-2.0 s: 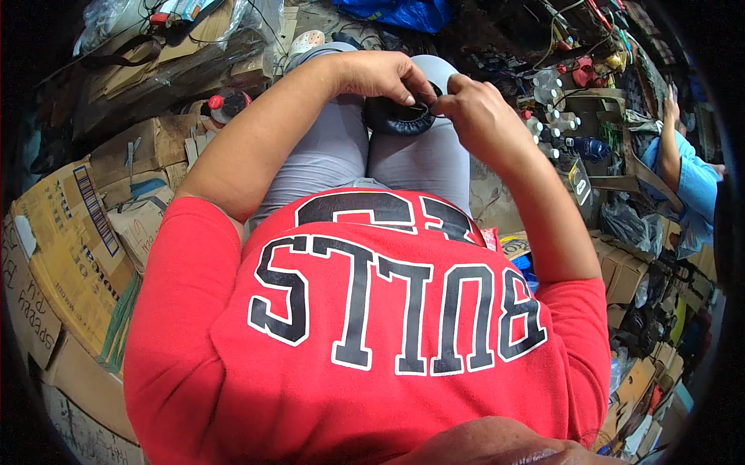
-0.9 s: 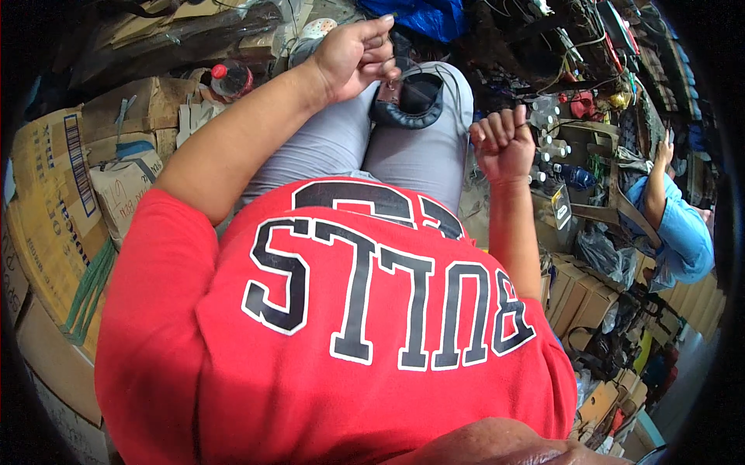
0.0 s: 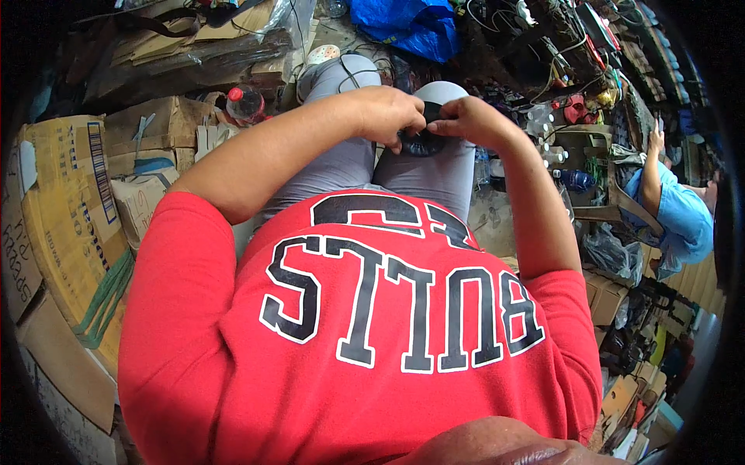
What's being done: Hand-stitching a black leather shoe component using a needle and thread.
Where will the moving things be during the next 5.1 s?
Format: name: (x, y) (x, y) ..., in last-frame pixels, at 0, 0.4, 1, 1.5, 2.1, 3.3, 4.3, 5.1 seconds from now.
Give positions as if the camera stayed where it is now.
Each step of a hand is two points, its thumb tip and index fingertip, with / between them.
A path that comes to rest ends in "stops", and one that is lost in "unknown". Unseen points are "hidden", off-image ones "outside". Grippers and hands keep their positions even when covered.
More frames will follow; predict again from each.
black leather shoe piece: (420, 131) (437, 134) (420, 137) (423, 132) stops
black thread: (352, 77) (351, 87) (370, 76) (460, 154) stops
steel sewing needle: hidden hidden hidden (491, 127) (457, 137) (453, 138) (449, 143) hidden
left hand: (394, 149)/(408, 134) (404, 159)/(414, 138) (453, 126)/(450, 115) (449, 126)/(449, 123) (438, 125)/(450, 123) (443, 128)/(449, 127) (412, 122)/(427, 118) (415, 121)/(429, 121)
right hand: (433, 128)/(448, 131) (458, 136)/(466, 155) (450, 143)/(455, 157) (494, 155)/(487, 148) (478, 159)/(465, 141) (463, 149)/(456, 136) (460, 158)/(449, 135) (467, 147)/(451, 134)

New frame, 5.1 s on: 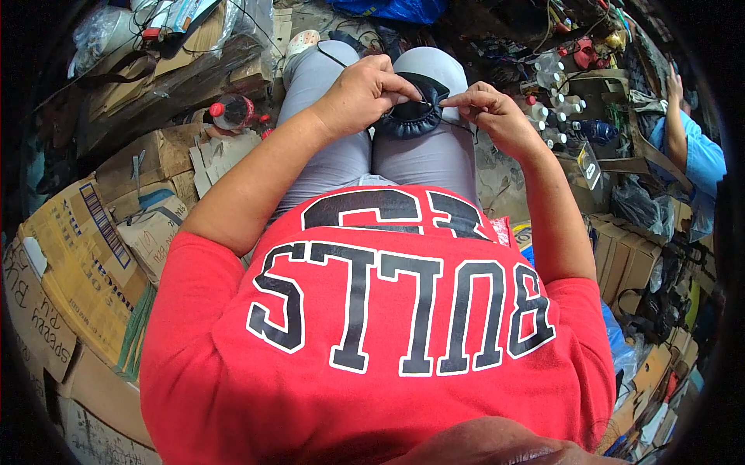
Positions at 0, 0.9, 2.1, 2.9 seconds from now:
steel sewing needle: (424, 101) (424, 103) (439, 106) (475, 84)
left hand: (400, 98)/(416, 96) (399, 106)/(416, 100) (404, 100)/(406, 93) (420, 102)/(421, 97)
right hand: (466, 116)/(444, 104) (450, 121)/(438, 104) (448, 112)/(453, 111) (484, 83)/(489, 81)

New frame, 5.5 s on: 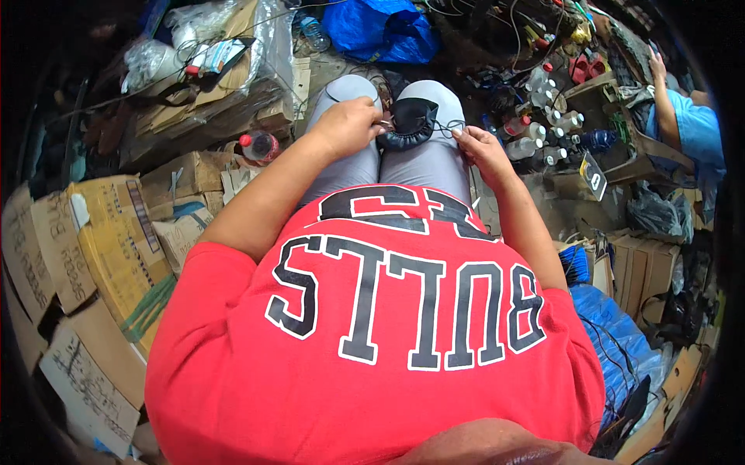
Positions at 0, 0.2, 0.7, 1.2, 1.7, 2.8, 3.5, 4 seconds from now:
black leather shoe piece: (410, 123) (410, 123) (410, 123) (422, 123) (422, 122) (420, 120) (417, 110) (417, 110)
black thread: (449, 128) (460, 127) (465, 127) (460, 124) (462, 129) (457, 135) (461, 131) (456, 121)
steel sewing needle: hidden hidden hidden (461, 118) (466, 119) (445, 122) (403, 121) hidden
left hand: (382, 130)/(380, 119) (375, 113)/(370, 112) (286, 92)/(290, 88) (439, 117)/(441, 109) (441, 119)/(444, 117) (427, 125)/(447, 126) (399, 124)/(406, 113) (385, 51)/(381, 67)
right hand: (454, 130)/(464, 147) (466, 129)/(474, 146) (490, 134)/(487, 139) (469, 124)/(467, 115) (478, 131)/(474, 121) (463, 129)/(453, 125) (457, 131)/(463, 130) (517, 107)/(513, 135)

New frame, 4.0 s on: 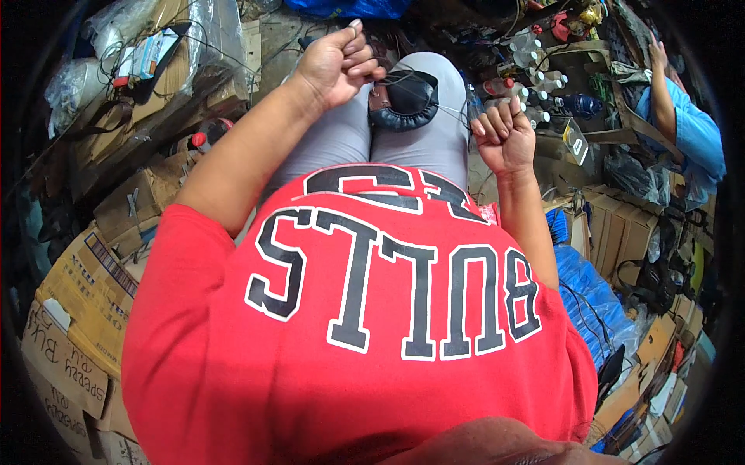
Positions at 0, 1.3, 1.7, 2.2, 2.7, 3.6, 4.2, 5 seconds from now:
black thread: (452, 113) (330, 81) (453, 125) (446, 127) (442, 128) (316, 60) (310, 76) (305, 75)
steel sewing needle: hidden hidden (495, 106) (441, 109) (436, 106) (442, 113) stops
steel sewing needle: hidden hidden hidden hidden hidden (421, 101) (418, 101) (399, 107)
left hand: (367, 26)/(362, 49) (306, 43)/(308, 37) (435, 100)/(433, 90) (422, 98)/(435, 97) (425, 99)/(437, 98) (409, 91)/(428, 83) (392, 101)/(405, 94) (378, 106)/(389, 102)
right hand: (517, 95)/(512, 126) (440, 102)/(449, 118) (498, 126)/(496, 138) (454, 118)/(450, 110) (448, 117)/(445, 107) (442, 121)/(438, 108) (451, 126)/(438, 112) (451, 131)/(439, 114)

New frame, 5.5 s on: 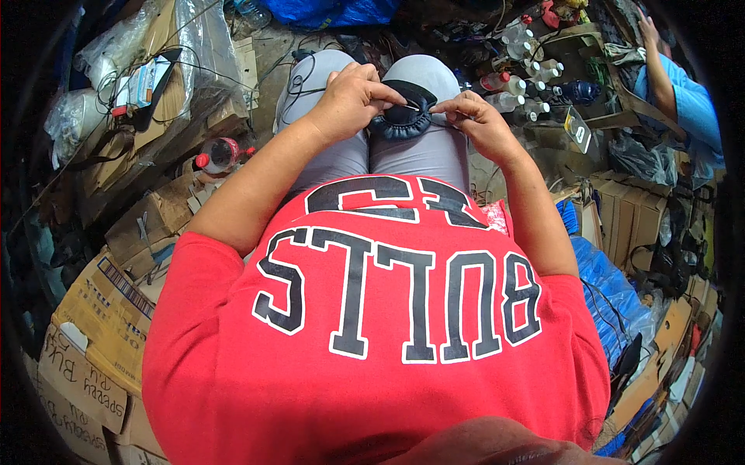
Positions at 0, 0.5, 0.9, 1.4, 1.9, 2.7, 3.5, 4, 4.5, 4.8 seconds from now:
black thread: (299, 90) (301, 88) (300, 87) (303, 82) (307, 81) (446, 126) (433, 110) (440, 147) (428, 98) (437, 111)
steel sewing needle: (411, 108) (416, 109) (410, 110) (412, 105) (428, 103) (453, 101) hidden hidden hidden hidden
left hand: (387, 107)/(401, 102) (396, 105)/(409, 103) (398, 115)/(409, 107) (400, 106)/(408, 97) (409, 112)/(412, 104) (413, 107)/(413, 104) (296, 92)/(299, 89) (420, 132)/(416, 148) unknown
right hand: (449, 119)/(434, 111) (450, 123)/(431, 110) (440, 126)/(429, 112) (436, 115)/(429, 104) (425, 117)/(427, 115) (472, 97)/(474, 95) (482, 122)/(481, 120) (475, 74)/(438, 86) (598, 191)/(602, 189) (478, 131)/(474, 110)

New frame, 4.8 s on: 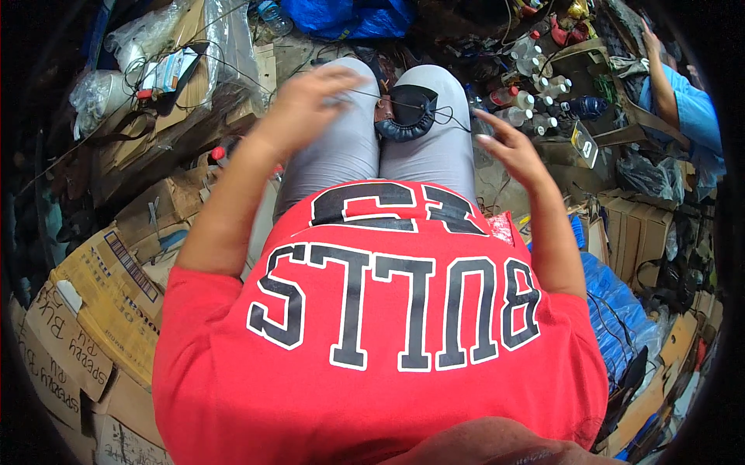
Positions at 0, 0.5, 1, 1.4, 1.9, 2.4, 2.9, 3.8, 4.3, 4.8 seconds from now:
black leather shoe piece: (409, 113) (409, 113) (409, 122) (409, 122) (412, 125) (409, 127) (411, 117) (411, 117) (420, 114) (419, 127)
black thread: (445, 115) (448, 109) (453, 117) (448, 122) (343, 64) (341, 60) (453, 127) (457, 123) (324, 98) (327, 96)
steel sewing needle: hidden hidden (440, 108) (436, 115) (434, 120) (396, 112) (358, 106) hidden hidden hidden
left hand: (336, 98)/(354, 72) (307, 80)/(309, 81) (426, 110)/(428, 97) (427, 115)/(430, 109) (420, 123)/(435, 117) (419, 114)/(428, 105) (350, 112)/(347, 100) (294, 79)/(294, 66) (391, 135)/(400, 122) (436, 107)/(437, 96)
right hand: (485, 138)/(482, 118) (501, 126)/(491, 116) (455, 110)/(448, 102) (445, 122)/(442, 115) (452, 131)/(443, 127) (446, 131)/(438, 123) (450, 126)/(459, 119) (502, 140)/(500, 125) (430, 117)/(442, 113) (444, 129)/(460, 137)

